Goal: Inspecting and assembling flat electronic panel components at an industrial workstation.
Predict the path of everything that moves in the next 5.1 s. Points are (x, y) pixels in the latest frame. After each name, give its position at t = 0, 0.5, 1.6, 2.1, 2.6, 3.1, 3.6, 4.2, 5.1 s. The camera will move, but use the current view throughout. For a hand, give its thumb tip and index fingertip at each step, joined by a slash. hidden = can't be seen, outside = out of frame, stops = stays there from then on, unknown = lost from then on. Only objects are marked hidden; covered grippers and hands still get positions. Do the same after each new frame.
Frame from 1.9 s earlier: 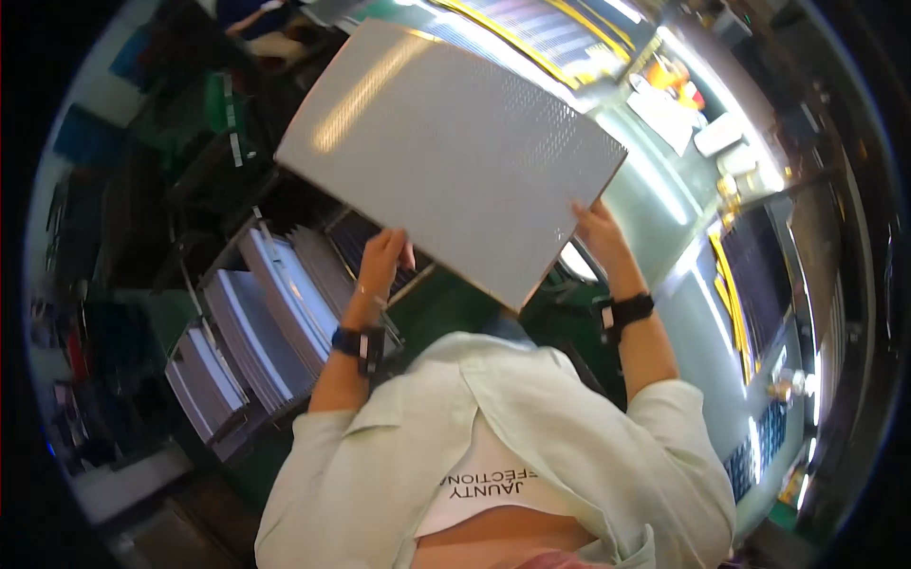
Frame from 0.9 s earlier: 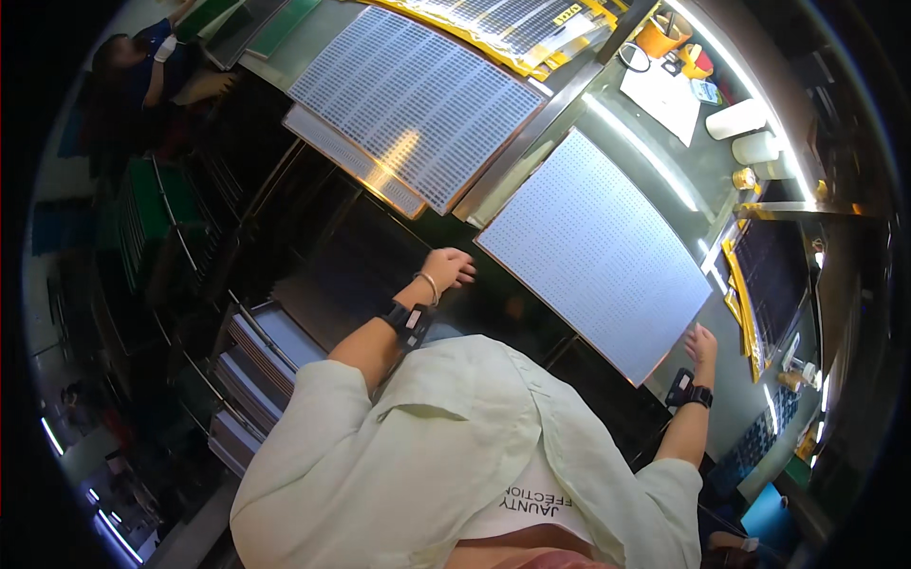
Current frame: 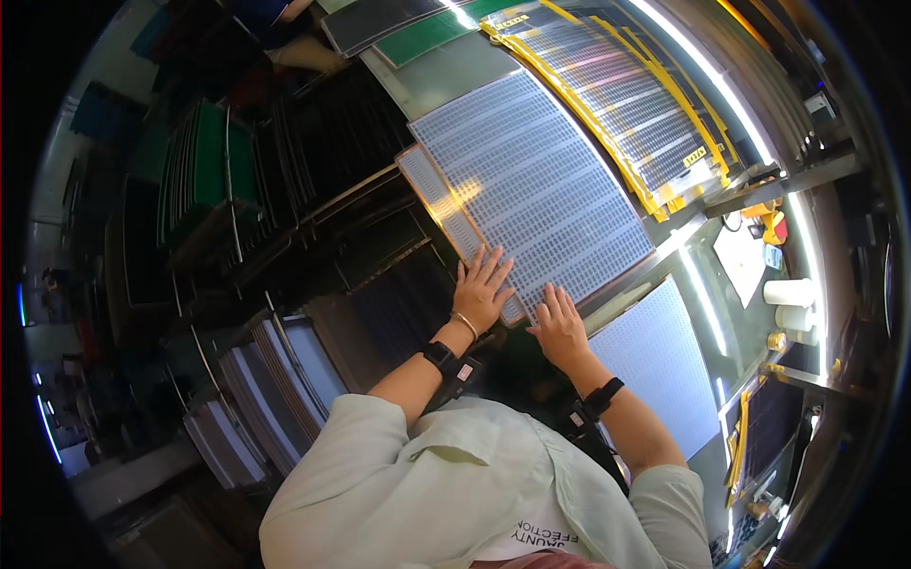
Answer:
clear film with dense black pattern: (534, 192) (544, 185) (623, 90) (542, 160) (682, 124) (661, 363) (648, 404) (644, 394) (637, 386)
left hand: (511, 290)/(510, 261) (498, 255)/(495, 251) (545, 239)/(536, 203) (499, 167)/(474, 146) (483, 151)/(458, 124) (482, 172)/(519, 178) (552, 326)/(551, 320) (669, 275)/(663, 275) (655, 259)/(648, 259)
right hand: (533, 333)/(544, 308) (577, 282)/(582, 281) (727, 192)/(717, 189) (607, 233)/(599, 232) (745, 293)/(756, 285) (694, 462)/(708, 451) (658, 514)/(660, 508) (626, 492)/(623, 494) (623, 489)/(620, 493)

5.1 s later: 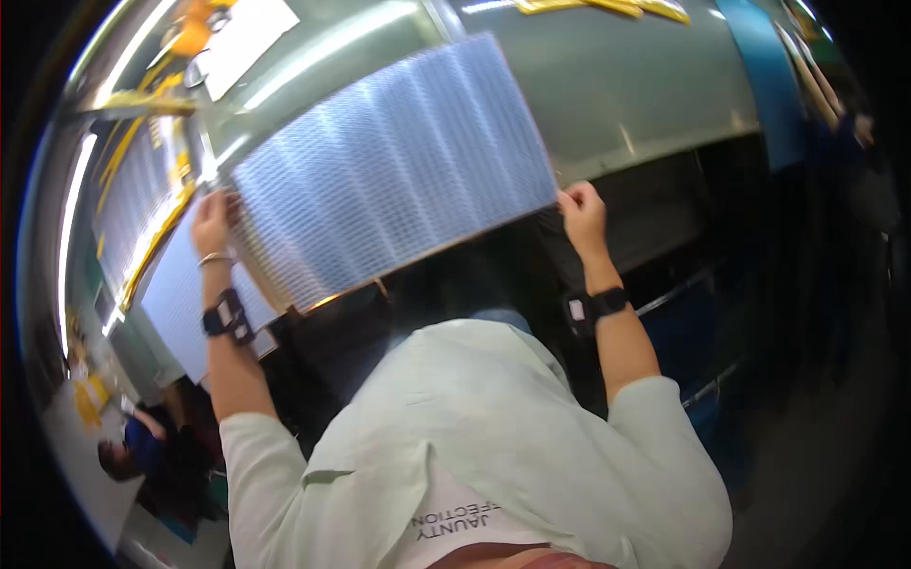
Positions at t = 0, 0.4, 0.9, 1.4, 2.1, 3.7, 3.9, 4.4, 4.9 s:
white perforated panel with copper edge: (396, 171) (396, 171) (396, 171) (396, 171) (396, 171) (396, 171) (396, 171) (396, 171) (360, 178)
left hand: (225, 190)/(231, 191) (261, 182)/(241, 178) (259, 184)/(245, 166) (269, 179)/(244, 169) (282, 231)/(249, 227) (310, 216)/(273, 204) (300, 221)/(258, 218) (316, 216)/(276, 201) (387, 329)/(399, 334)
right hand: (562, 195)/(568, 200) (573, 197)/(579, 204) (574, 194)/(581, 202) (499, 77)/(503, 48) (556, 233)/(567, 194) (514, 204)/(495, 188) (521, 202)/(496, 188) (529, 203)/(499, 188) (505, 202)/(471, 182)

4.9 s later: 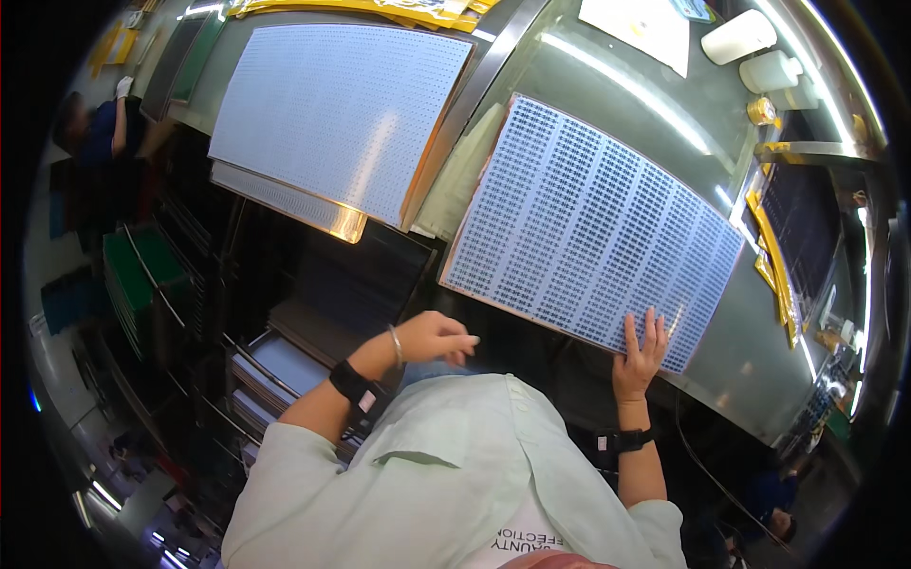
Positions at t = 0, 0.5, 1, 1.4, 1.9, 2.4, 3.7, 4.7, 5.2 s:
white perforated panel with copper edge: (598, 235) (642, 220) (614, 234) stops
white perforated panel with copper edge: (339, 117) (339, 117) (309, 120) (294, 152) (291, 139) (246, 196) (314, 146) (336, 128) (304, 125)
clear film with fine dot pattern: hidden hidden hidden hidden hidden (256, 190) (147, 70) (97, 113) (573, 189)
left hand: (470, 343)/(467, 352) (377, 249)/(397, 257) (411, 208)/(412, 232) (376, 264)/(373, 287) (351, 323)/(342, 313) (230, 259)/(259, 215) (292, 196)/(304, 190) (300, 107)/(268, 103) (301, 86)/(381, 83)
right hand: (631, 349)/(634, 319) (754, 248)/(757, 243) (557, 208)/(560, 198) (460, 119)/(444, 120) (412, 85)/(402, 79) (342, 282)/(304, 265) unknown

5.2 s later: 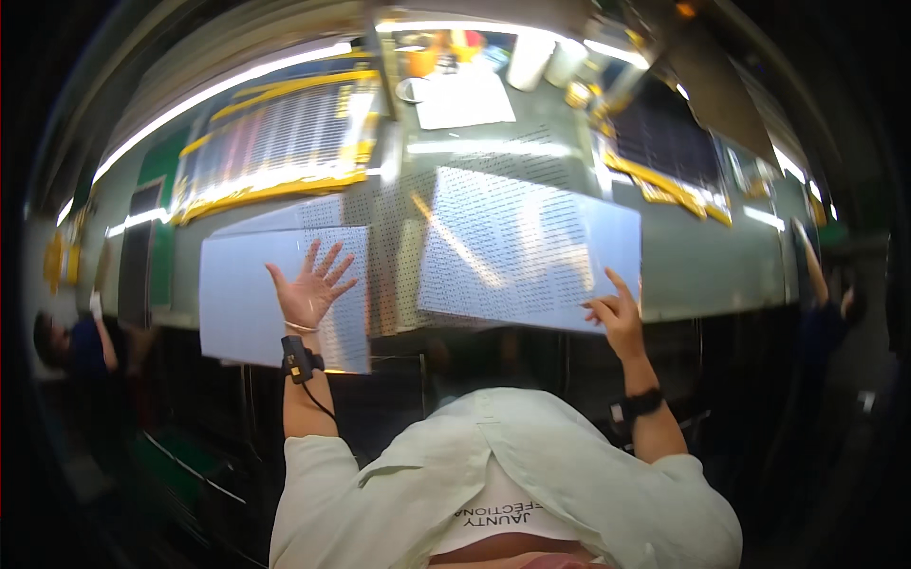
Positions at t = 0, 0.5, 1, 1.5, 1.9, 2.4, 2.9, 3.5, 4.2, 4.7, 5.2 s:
clear film with fine dot pattern: (477, 242) (537, 263) (537, 259) (535, 255) (531, 260) (532, 256) (533, 259) (522, 264) (553, 244) (565, 242) (575, 241)
left hand: (272, 263)/(322, 241) (410, 210)/(413, 211) (420, 188)/(423, 187) (420, 193)/(418, 194) (429, 187)/(421, 175) (436, 188)/(437, 173) (440, 196)/(429, 172) (433, 197)/(421, 171) (622, 239)/(628, 215) stops
right hand: (596, 303)/(600, 280) (625, 336)/(625, 338) (618, 334)/(621, 340) (621, 333)/(625, 339) (623, 340)/(628, 346) (625, 340)/(631, 344) (620, 232)/(630, 216) (629, 273)/(637, 251) (624, 331)/(630, 336) (625, 334)/(628, 341) (639, 328)/(643, 336)

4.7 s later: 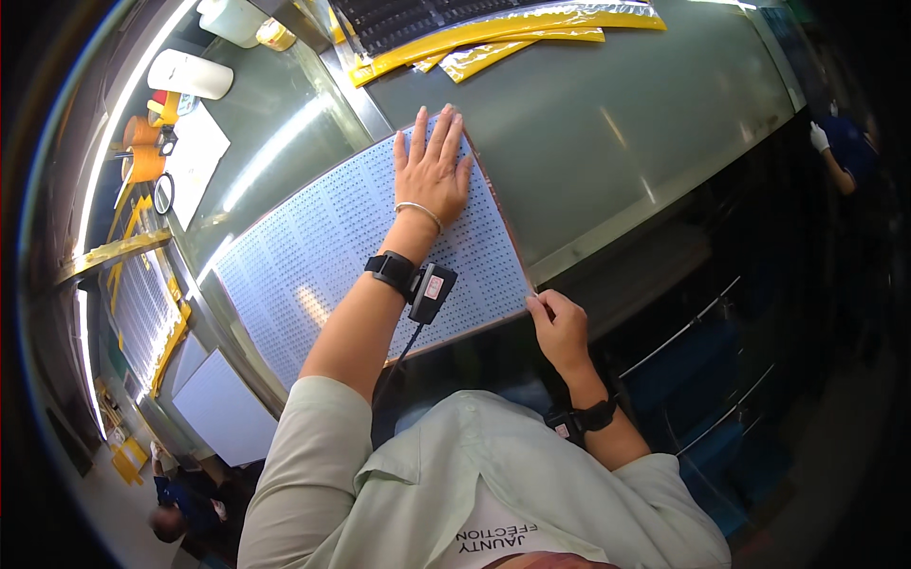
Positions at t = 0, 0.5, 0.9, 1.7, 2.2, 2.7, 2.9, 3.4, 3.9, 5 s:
white perforated panel with copper edge: (363, 245) (363, 245) (363, 245) (363, 245) (365, 264) (381, 270) (381, 269) (204, 318) (43, 221) (263, 452)
clear film with fine dot pattern: (363, 245) (359, 252) (360, 255) (360, 251) (366, 262) (377, 275) (376, 278) (197, 340) (47, 209) (267, 475)
left hand: (466, 158)/(458, 117) (460, 153)/(455, 114) (483, 163)/(463, 116) (477, 159)/(464, 117) (494, 372)/(498, 350) (317, 379)/(328, 376) (312, 365)/(324, 364) (214, 456)/(217, 442) (119, 506)/(109, 490) (328, 502)/(321, 495)
right hand: (532, 301)/(543, 308) (526, 319)/(538, 329) (533, 300)/(543, 311) (529, 299)/(533, 312) (530, 284)/(527, 284) (556, 273)/(551, 271) (549, 276)/(536, 259) (576, 314)/(567, 283) (253, 233)/(242, 156) (226, 410)/(232, 409)

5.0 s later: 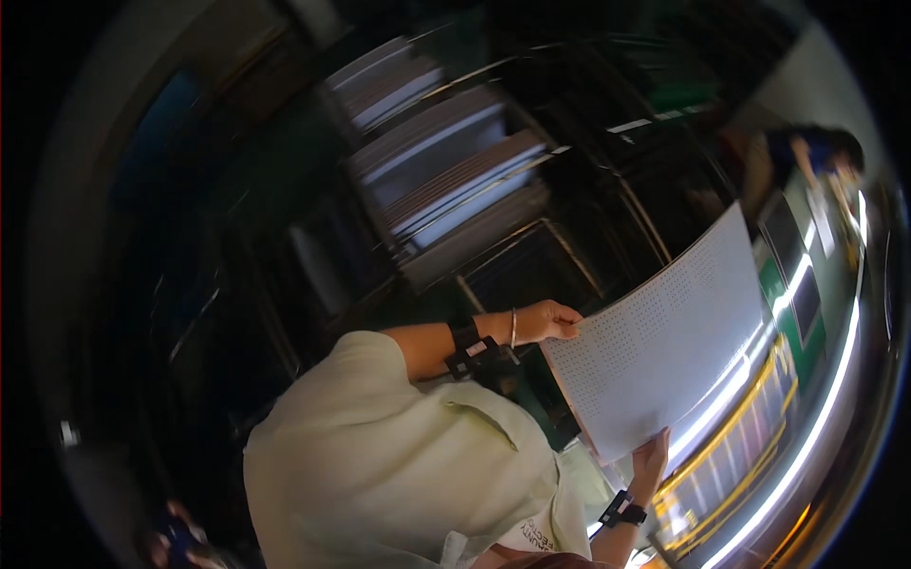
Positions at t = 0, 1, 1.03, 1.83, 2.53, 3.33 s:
white perforated panel with copper edge: (658, 341) (278, 230) (281, 231) (300, 249) (319, 249) hidden
left hand: (577, 335)/(588, 331) (286, 255)/(286, 259) (289, 256)/(290, 259) (307, 277)/(307, 279) (333, 297)/(332, 298) (372, 181)/(374, 179)
right hand: (662, 428)/(664, 411) (476, 357)/(481, 357) (476, 364)/(481, 364) (474, 370)/(474, 372) (464, 255)/(467, 269) (521, 302)/(517, 307)

